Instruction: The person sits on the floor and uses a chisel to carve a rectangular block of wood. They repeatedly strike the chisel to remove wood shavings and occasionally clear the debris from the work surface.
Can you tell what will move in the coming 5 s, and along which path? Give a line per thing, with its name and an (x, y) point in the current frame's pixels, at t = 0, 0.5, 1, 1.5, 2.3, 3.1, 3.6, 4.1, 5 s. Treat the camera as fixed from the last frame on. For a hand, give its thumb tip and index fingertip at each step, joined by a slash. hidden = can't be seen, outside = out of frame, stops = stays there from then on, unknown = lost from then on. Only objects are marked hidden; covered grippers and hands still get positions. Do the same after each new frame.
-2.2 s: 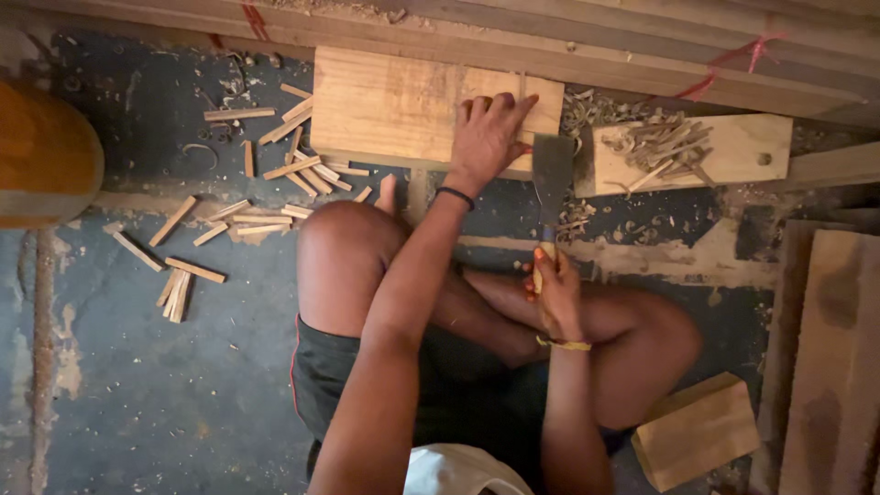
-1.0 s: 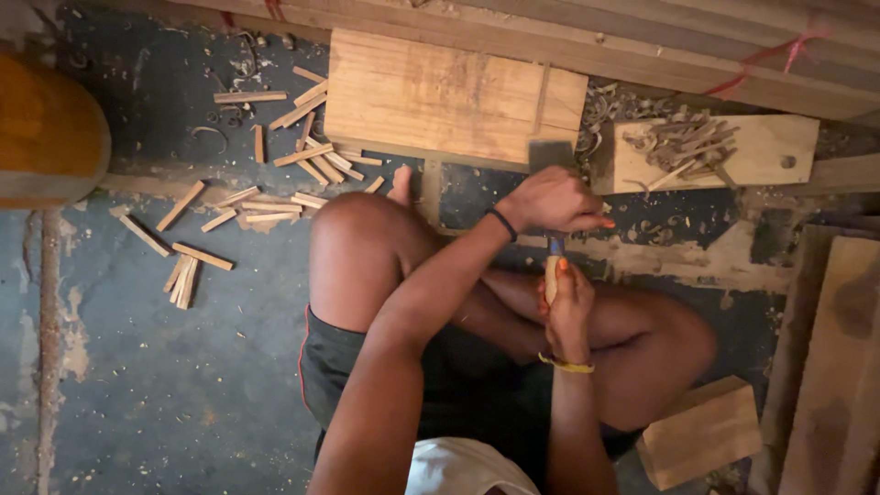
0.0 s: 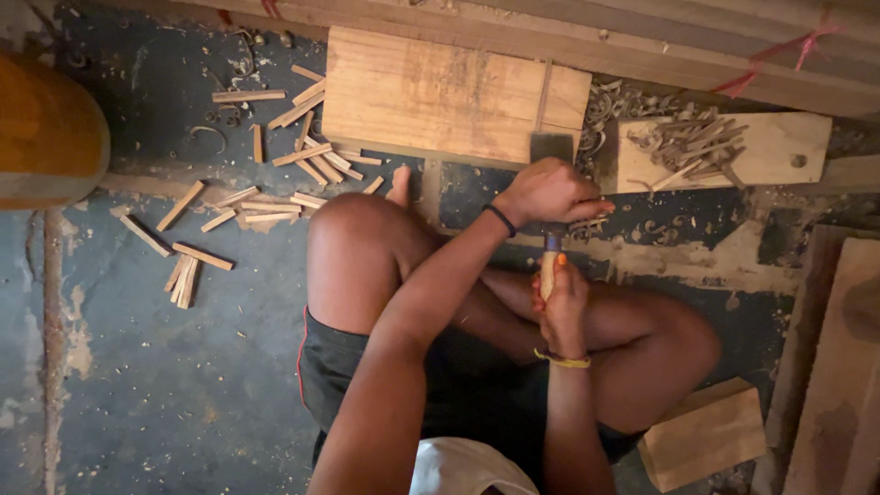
wide-bladed chisel with wooden handle: (553, 228) (545, 220) (545, 203) (547, 169) (583, 183) (565, 225) (564, 226) (563, 224) (546, 202)
left hand: (608, 210)/(576, 207) (603, 203)/(575, 194) (601, 187)/(571, 177) (610, 156)/(577, 145) (645, 179)/(622, 172) (614, 214)/(592, 209) (615, 216)/(591, 211) (614, 211)/(591, 211) (595, 182)/(595, 181)
right hand: (563, 258)/(542, 264) (547, 249)/(529, 263) (545, 231)/(526, 248) (549, 195)/(529, 217) (592, 214)/(562, 228) (580, 248)/(559, 264) (578, 248)/(557, 263) (574, 250)/(555, 264) (544, 229)/(528, 249)

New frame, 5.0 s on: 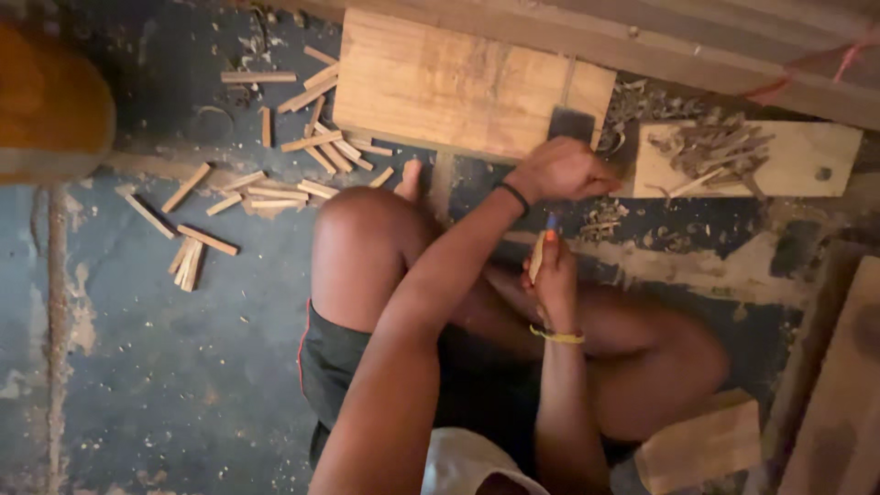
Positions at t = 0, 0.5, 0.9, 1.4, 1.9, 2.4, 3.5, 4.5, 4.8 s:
wide-bladed chisel with wooden handle: (557, 205) (561, 177) (575, 150) (598, 162) (585, 199) (585, 199) (567, 226) (558, 201) (560, 180)
left hand: (609, 188)/(609, 186) (625, 157)/(596, 155) (640, 132)/(618, 130) (608, 125)/(611, 87) (567, 134)/(571, 94) (566, 137)/(581, 88) (620, 226)/(605, 205) (613, 191)/(589, 178) (621, 169)/(590, 160)
right hand: (553, 232)/(535, 251) (558, 206)/(538, 223) (573, 178)/(553, 199) (600, 195)/(572, 207) (568, 229)/(561, 240) (574, 230)/(566, 243) (574, 254)/(554, 274) (553, 229)/(537, 246) (558, 210)/(541, 227)

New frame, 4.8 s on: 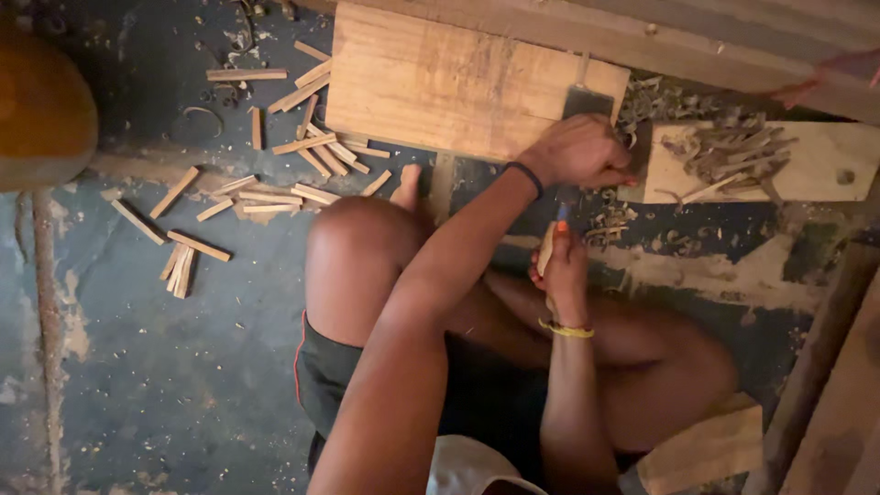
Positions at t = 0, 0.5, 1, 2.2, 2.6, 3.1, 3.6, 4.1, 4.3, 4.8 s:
wide-bladed chisel with wooden handle: (568, 190) (575, 162) (654, 184) (548, 201) (557, 201) (547, 196) (555, 220) (547, 191) (547, 195) (558, 198)
thin wooden stick: (580, 76) (581, 77) (583, 78) (675, 139) (750, 130) hidden hidden hidden hidden hidden
thin wooden stick: (173, 193) (173, 193) (173, 193) (173, 193) (173, 193) (173, 193) (173, 193) (173, 193) (165, 169) (209, 142)
left hand: (633, 181)/(600, 170) (638, 160)/(616, 142) (606, 144)/(610, 88) (661, 184)/(662, 167) (755, 160)/(758, 142) (516, 219)/(511, 212) (196, 286)/(182, 285) (135, 211)/(93, 194) (169, 180)/(148, 169) (214, 167)/(201, 147)
right hand: (564, 221)/(546, 238) (568, 188)/(547, 210) (647, 218)/(608, 231) (546, 236)/(542, 239) (540, 250)/(558, 218) (534, 225)/(527, 238) (527, 249)/(534, 256) (518, 219)/(525, 231) (518, 222)/(526, 232) (527, 230)/(535, 239)

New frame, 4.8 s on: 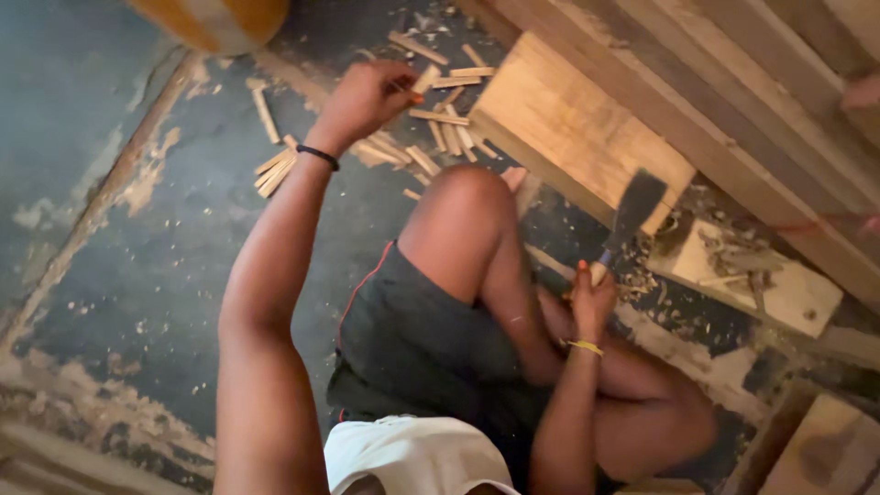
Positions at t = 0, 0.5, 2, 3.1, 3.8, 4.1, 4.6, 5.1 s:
wide-bladed chisel with wooden handle: (615, 245) (620, 245) (627, 282) (631, 286) (621, 282) stops
thin wooden stick: (425, 81) hidden (657, 172) (671, 173) stops
left hand: (417, 99)/(412, 83) (619, 167)/(615, 167) (620, 194)/(653, 155) (675, 292)/(675, 274) (669, 303)/(650, 285) (671, 305)/(654, 285) (670, 307)/(651, 286) (675, 300)/(656, 284)
right hand: (581, 263)/(583, 274) (603, 266)/(596, 275) (619, 301)/(606, 301) (625, 311)/(598, 313) stops

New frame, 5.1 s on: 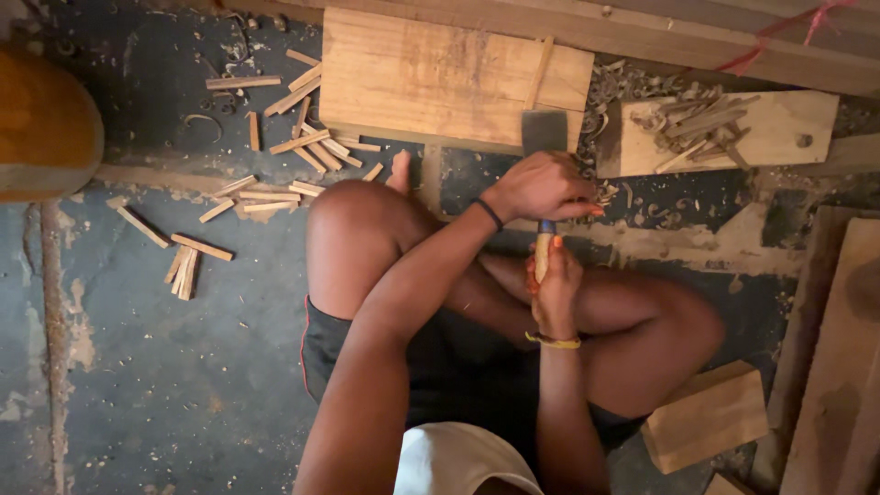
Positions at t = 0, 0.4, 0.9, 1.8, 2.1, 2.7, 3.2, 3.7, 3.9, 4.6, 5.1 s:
wide-bladed chisel with wooden handle: (546, 209) (541, 211) (533, 204) (564, 148) (564, 150) (602, 205) (584, 202) (573, 212) (567, 213) (562, 212) (558, 209)
left hand: (598, 216)/(578, 202) (598, 208)/(586, 191) (593, 184)/(589, 181) (616, 138)/(592, 140) (621, 135)/(610, 128) (538, 120)/(542, 58) (539, 118)/(537, 52) (607, 200)/(621, 148) (608, 215)/(597, 191) (605, 205)/(580, 193) (603, 181)/(587, 180)
right hand: (560, 239)/(536, 248) (550, 241)/(528, 251) (538, 232)/(518, 247) (562, 182)/(545, 201) (568, 175)/(548, 194) (609, 230)/(581, 242) (590, 232)/(567, 245) (581, 244)/(561, 254) (576, 245)/(556, 255) (572, 245)/(553, 254) (563, 243)/(544, 258)

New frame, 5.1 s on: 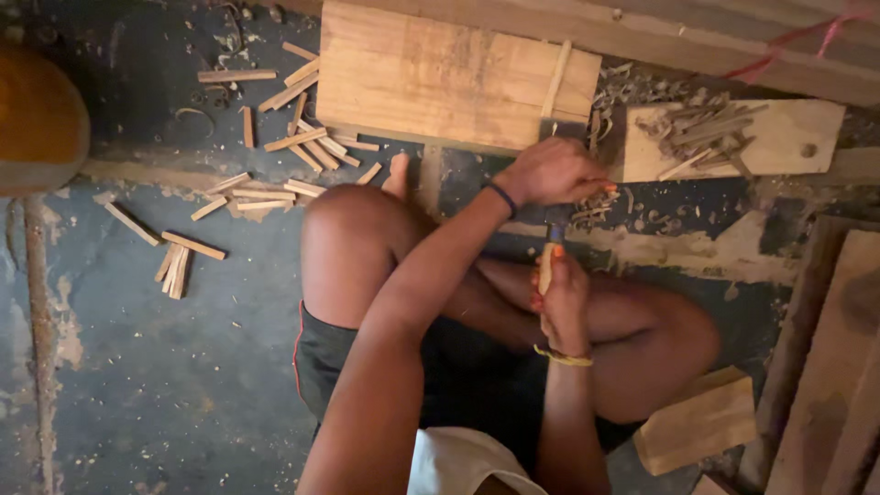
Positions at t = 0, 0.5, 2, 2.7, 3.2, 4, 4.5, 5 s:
wide-bladed chisel with wooden handle: (557, 214) (552, 204) (561, 139) (628, 194) (564, 199) (562, 157) (567, 132) (613, 144)
thin wooden stick: (555, 80) (555, 80) hidden (560, 71) (570, 56) (570, 56) (567, 66) (564, 74)
left hand: (605, 188)/(588, 186) (599, 182)/(594, 177) (615, 117)/(597, 114) (553, 114)/(543, 59) (616, 197)/(626, 152) (614, 136)/(609, 129) (614, 106)/(612, 102) (558, 102)/(555, 58)
right hand: (561, 249)/(542, 263) (556, 243)/(538, 261) (558, 164)/(538, 189) (622, 226)/(599, 234) (568, 220)/(547, 235) (557, 185)/(538, 206) (564, 152)/(546, 170) (609, 179)/(576, 192)

